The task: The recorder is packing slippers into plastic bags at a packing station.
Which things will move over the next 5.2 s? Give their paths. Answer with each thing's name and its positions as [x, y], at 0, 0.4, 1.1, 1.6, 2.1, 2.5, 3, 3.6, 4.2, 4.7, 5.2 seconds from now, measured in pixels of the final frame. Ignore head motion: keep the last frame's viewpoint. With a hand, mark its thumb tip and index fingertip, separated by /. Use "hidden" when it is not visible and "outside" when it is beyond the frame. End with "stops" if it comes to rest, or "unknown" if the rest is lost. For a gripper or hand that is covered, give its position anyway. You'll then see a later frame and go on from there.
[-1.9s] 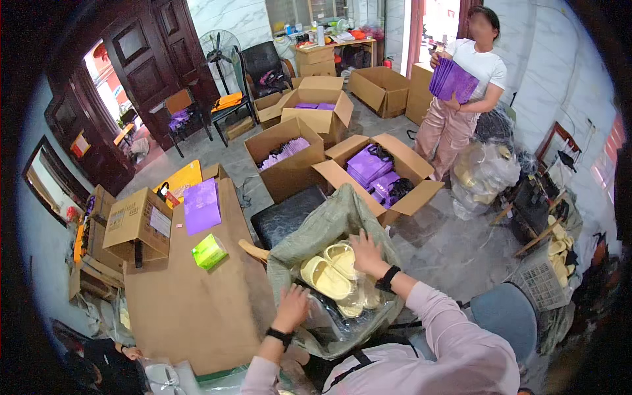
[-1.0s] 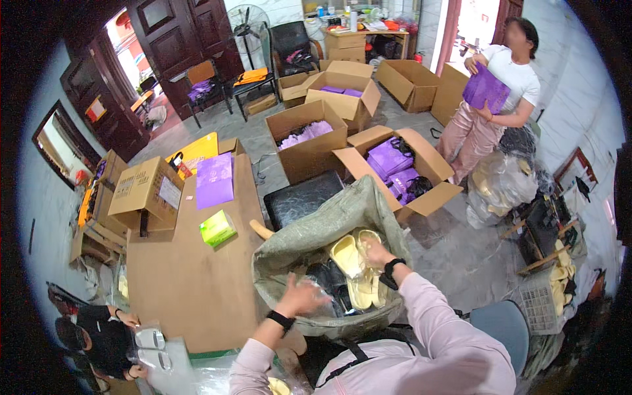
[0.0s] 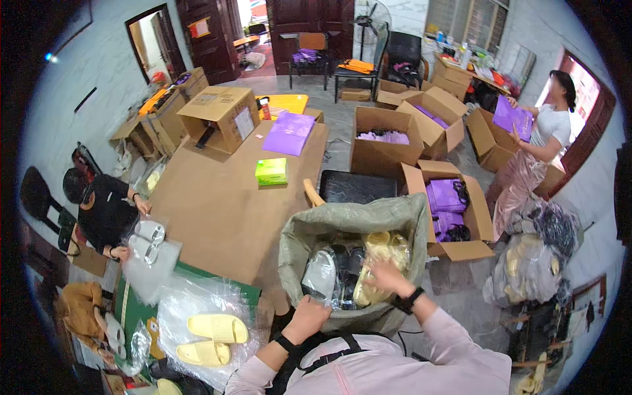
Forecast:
pair of yellow slippers: [212, 339] [212, 339] [212, 339] [218, 332] [212, 337] [212, 328] [224, 316] [223, 319] [224, 318] [224, 313] [225, 312]
left hand: [321, 314]/[324, 313] [314, 326]/[321, 311] [275, 388]/[266, 378] [265, 365]/[254, 353] [264, 362]/[258, 351] [266, 358]/[260, 356] [263, 358]/[259, 358] [263, 353]/[252, 346] [257, 354]/[255, 352] [258, 354]/[255, 352] [256, 349]/[253, 347]
right hand: [363, 284]/[366, 262] [375, 306]/[378, 303] [238, 350]/[232, 343] [233, 329]/[224, 325] [223, 345]/[213, 344] [217, 344]/[215, 333] [228, 317]/[219, 310] [226, 325]/[217, 310] [224, 316]/[225, 309] [227, 307]/[227, 301] [223, 314]/[224, 297]

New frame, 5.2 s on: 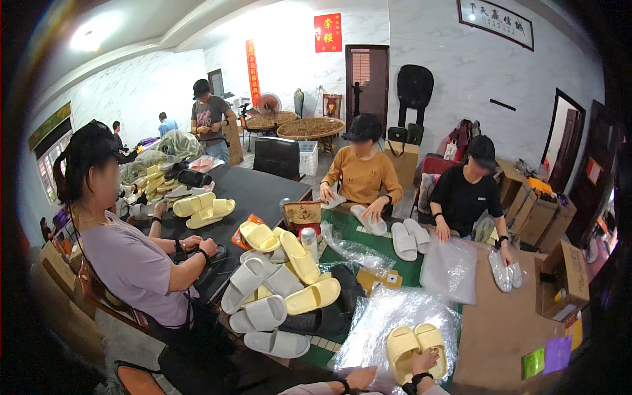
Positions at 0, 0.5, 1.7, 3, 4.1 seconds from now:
pair of yellow slippers: [416, 352] [421, 346] [408, 387] [423, 373] [424, 375]
left hand: [372, 376]/[373, 372] [373, 369]/[378, 365] [382, 362]/[390, 354] [378, 351]/[378, 350] [354, 340]/[351, 335]
right hand: [414, 351]/[430, 350] [428, 348]/[430, 342] [417, 387]/[413, 384] [429, 375]/[432, 375] [430, 377]/[430, 371]

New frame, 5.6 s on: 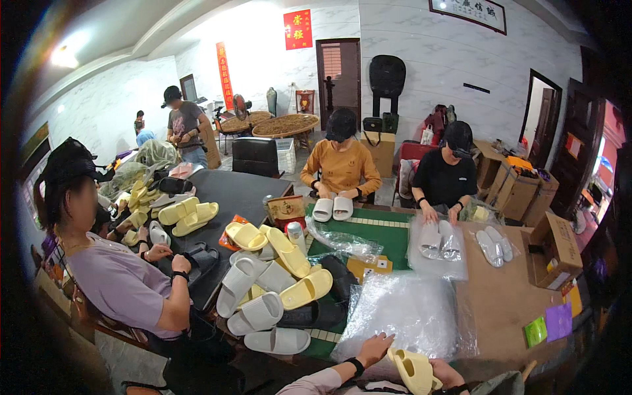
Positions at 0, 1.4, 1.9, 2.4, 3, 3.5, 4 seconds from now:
pair of yellow slippers: [415, 370] [425, 325] [418, 331] [398, 338] [400, 348] [470, 326] [492, 334]
clear plastic bag: [400, 318] [409, 322] [415, 332] [398, 338] [402, 350] [470, 326] [492, 337]
left hand: [389, 344]/[394, 335] [409, 361]/[423, 352] [413, 373]/[423, 369] [385, 344]/[390, 343] [396, 338]/[402, 339] [388, 333]/[387, 327] [388, 360]/[390, 344]
right hand: [421, 366]/[416, 366] [426, 340]/[431, 340] [421, 326]/[430, 321] [405, 350]/[410, 340] [408, 356]/[413, 346] [497, 324]/[497, 320] [505, 354]/[508, 350]

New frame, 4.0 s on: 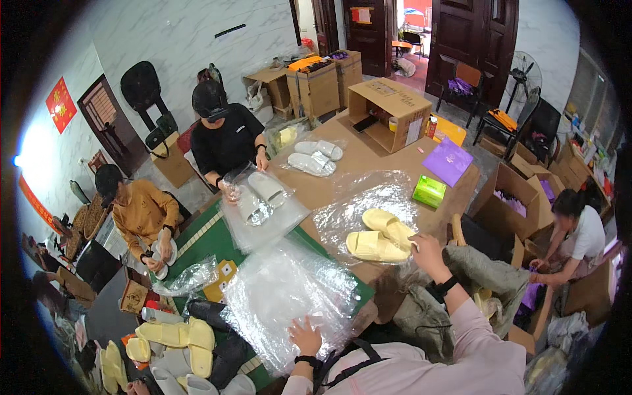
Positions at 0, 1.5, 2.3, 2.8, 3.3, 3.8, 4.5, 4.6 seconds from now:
pair of yellow slippers: [382, 237] [379, 240] [379, 240] [379, 240] [379, 240] [379, 240] [391, 225] [395, 215]
clear plastic bag: [385, 239] [385, 241] [385, 241] [385, 241] [385, 241] [385, 241] [392, 228] [396, 218]
clear plastic bag: [360, 207] [339, 188] [294, 291] [287, 295] [293, 298] stops
left hand: [320, 329]/[306, 317] [328, 314]/[313, 302] [278, 317]/[286, 314] [267, 315]/[270, 313] [277, 324]/[275, 317] [291, 321]/[281, 309] [305, 331]/[296, 318] [306, 334]/[298, 323]
right hand: [413, 247]/[412, 241] [335, 190]/[334, 186] [299, 267]/[305, 274] [267, 310]/[268, 316] [267, 302]/[267, 305] [368, 284]/[370, 273] [399, 236]/[403, 232] [398, 232]/[404, 223]

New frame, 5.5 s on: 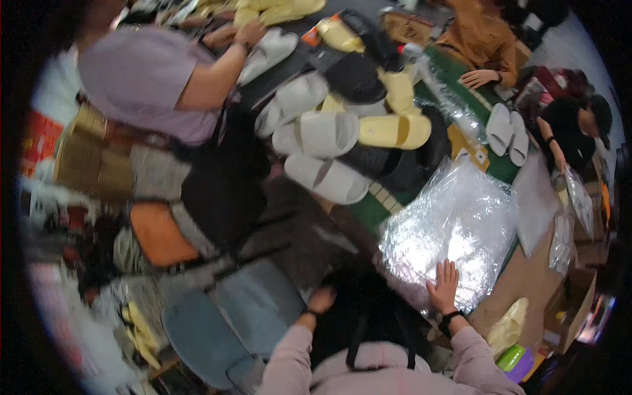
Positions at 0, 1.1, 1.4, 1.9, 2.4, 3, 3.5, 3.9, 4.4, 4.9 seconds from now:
left hand: [329, 299]/[326, 296] [359, 305]/[357, 299] [375, 310]/[373, 303] [372, 296]/[372, 287] [359, 244]/[362, 233] [348, 265]/[357, 260] [387, 244]/[400, 233] [395, 249]/[405, 235] [389, 249]/[398, 237] [381, 201]/[391, 181]
right hand: [425, 282]/[436, 262] [414, 290]/[427, 271] [413, 288]/[425, 270] [412, 285]/[423, 267] [415, 278]/[427, 261] [416, 259]/[427, 250] [429, 257]/[447, 248] [458, 266]/[480, 270] [424, 273]/[443, 268] [402, 253]/[416, 243]

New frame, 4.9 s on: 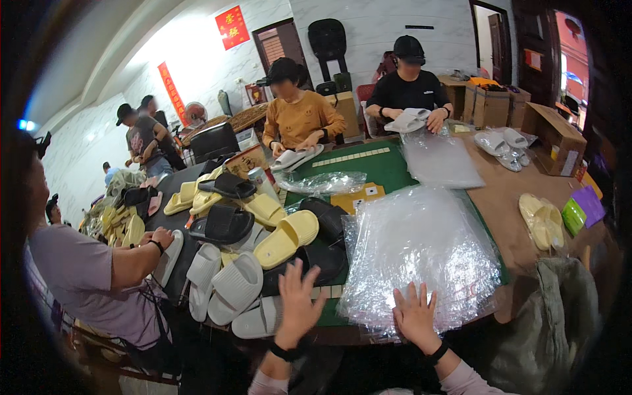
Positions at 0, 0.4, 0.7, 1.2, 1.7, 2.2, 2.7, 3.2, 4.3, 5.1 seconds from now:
pair of black slippers: [223, 224] [223, 224] [221, 230] [226, 194] [371, 232] [398, 263] [394, 264] [399, 265] [412, 271] [417, 270]
left hand: [325, 290]/[315, 269] [226, 220]/[202, 217] [222, 217]/[208, 219] [216, 187]/[217, 183] [370, 229]/[361, 215] [394, 296]/[383, 270] [373, 309]/[352, 292] [397, 331]/[398, 315] stops
right hand: [395, 310]/[397, 292] [395, 310]/[397, 292] [396, 310]/[397, 293] [394, 310]/[396, 291] [395, 308]/[397, 290] [394, 310]/[400, 297] [394, 310]/[400, 299] [414, 296]/[420, 285] [409, 313]/[411, 295] [396, 274]/[411, 268]

